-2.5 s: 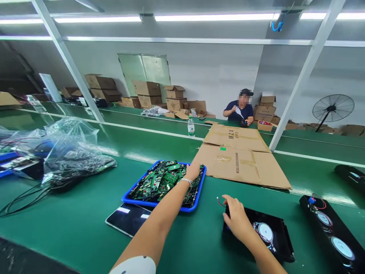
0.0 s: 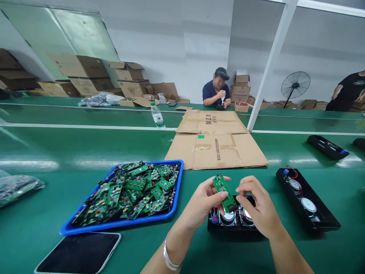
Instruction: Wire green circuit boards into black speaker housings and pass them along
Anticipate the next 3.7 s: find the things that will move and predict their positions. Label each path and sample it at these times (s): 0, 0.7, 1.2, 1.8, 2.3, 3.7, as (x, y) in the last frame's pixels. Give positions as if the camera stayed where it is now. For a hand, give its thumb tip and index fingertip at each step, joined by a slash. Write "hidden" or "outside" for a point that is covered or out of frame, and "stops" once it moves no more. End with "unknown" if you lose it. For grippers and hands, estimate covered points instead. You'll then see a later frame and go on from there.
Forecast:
green circuit board: (225, 194) (220, 196) (198, 174) (199, 174) (211, 180) (211, 193)
left hand: (230, 193)/(229, 180) (223, 197)/(219, 183) (204, 175)/(198, 165) (205, 173)/(204, 165) (210, 185)/(215, 171) (216, 190)/(217, 183)
right hand: (239, 199)/(236, 195) (237, 195)/(232, 196) (229, 195)/(222, 187) (218, 188)/(218, 189) (217, 192)/(219, 192) (221, 191)/(221, 199)

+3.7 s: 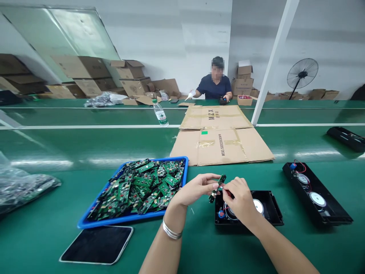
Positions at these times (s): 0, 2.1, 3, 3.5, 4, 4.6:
green circuit board: (217, 189) (242, 211) (234, 198) (232, 192) (233, 196) (234, 198)
left hand: (221, 186)/(222, 178) (247, 210)/(248, 196) (238, 198)/(237, 193) (235, 192)/(235, 188) (235, 194)/(236, 190) (236, 198)/(238, 192)
right hand: (226, 187)/(227, 194) (267, 240)/(261, 198) (257, 214)/(255, 218) (244, 200)/(243, 202) (243, 205)/(243, 204) (242, 206)/(240, 209)

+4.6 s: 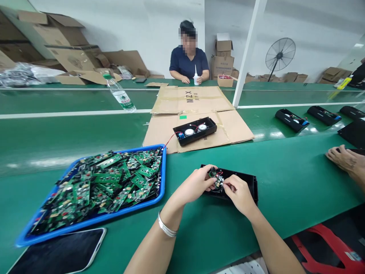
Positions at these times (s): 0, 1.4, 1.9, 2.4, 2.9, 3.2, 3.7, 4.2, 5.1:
black speaker housing: (229, 185) (229, 185) (229, 185) (229, 185) (229, 185) (229, 185) (229, 185) (226, 185) (311, 177)
green circuit board: (216, 179) (220, 182) (208, 177) (212, 173) (218, 180) (218, 180) (219, 181) (217, 180) (307, 159)
left hand: (218, 179)/(220, 173) (217, 180)/(225, 181) (213, 178)/(213, 175) (217, 175)/(218, 170) (220, 181)/(224, 175) (218, 182)/(226, 178) (220, 182)/(225, 178) (219, 169)/(210, 181) (199, 136)/(196, 134)
right hand: (225, 185)/(223, 188) (222, 186)/(223, 185) (231, 179)/(228, 177) (229, 181)/(227, 182) (227, 182)/(226, 187) (225, 183)/(224, 187) (225, 181)/(226, 183) (229, 203)/(229, 171) (302, 177)/(312, 173)

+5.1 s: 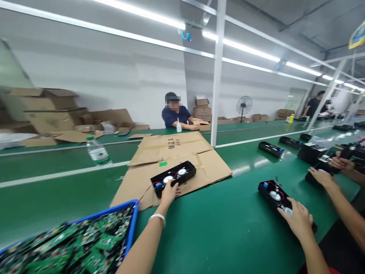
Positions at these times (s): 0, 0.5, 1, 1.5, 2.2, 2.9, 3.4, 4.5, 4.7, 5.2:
black speaker housing: (282, 204) (225, 216) stops
black speaker housing: (173, 178) (194, 220) (209, 240) (209, 234) stops
green circuit board: hidden hidden hidden outside (127, 251) (155, 253) (155, 257) (159, 250) (152, 257) (165, 261)
left hand: (179, 183)/(177, 181) (199, 227)/(194, 229) outside outside (116, 257)/(131, 242) (155, 260)/(153, 236) (155, 261)/(156, 239) (165, 248)/(161, 231) (161, 252)/(157, 238) (164, 266)/(169, 254)
right hand: (281, 206)/(288, 200) (254, 211)/(252, 205) (169, 273)/(162, 272) (167, 246)/(173, 240) (169, 231)/(171, 232) (165, 243)/(162, 247) (167, 246)/(166, 250) (174, 234)/(167, 234) (182, 227)/(174, 223) (174, 258)/(170, 257)

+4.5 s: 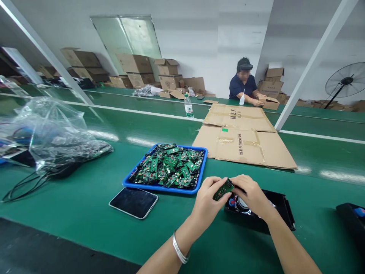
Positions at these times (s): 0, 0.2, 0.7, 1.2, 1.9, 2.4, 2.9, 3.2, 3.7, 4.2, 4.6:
green circuit board: (223, 190) (219, 191) (229, 201) (230, 204) (242, 213) (247, 198) (249, 200) (250, 203) (248, 201) stops
left hand: (228, 192)/(227, 178) (225, 193)/(223, 181) (228, 204)/(232, 199) (227, 207)/(231, 196) (244, 215)/(237, 206) (249, 199)/(244, 188) (250, 204)/(251, 196) (251, 206)/(254, 200) (249, 205)/(250, 196) (246, 203)/(245, 194) (246, 206)/(246, 196)
right hand: (235, 187)/(229, 183) (244, 187)/(239, 179) (236, 204)/(232, 201) (253, 211)/(247, 205) (256, 202)/(251, 200) (257, 205)/(253, 206) (255, 206)/(253, 207) (254, 208)/(250, 200) (259, 208)/(258, 195) (268, 200)/(264, 201) (260, 201)/(255, 203)

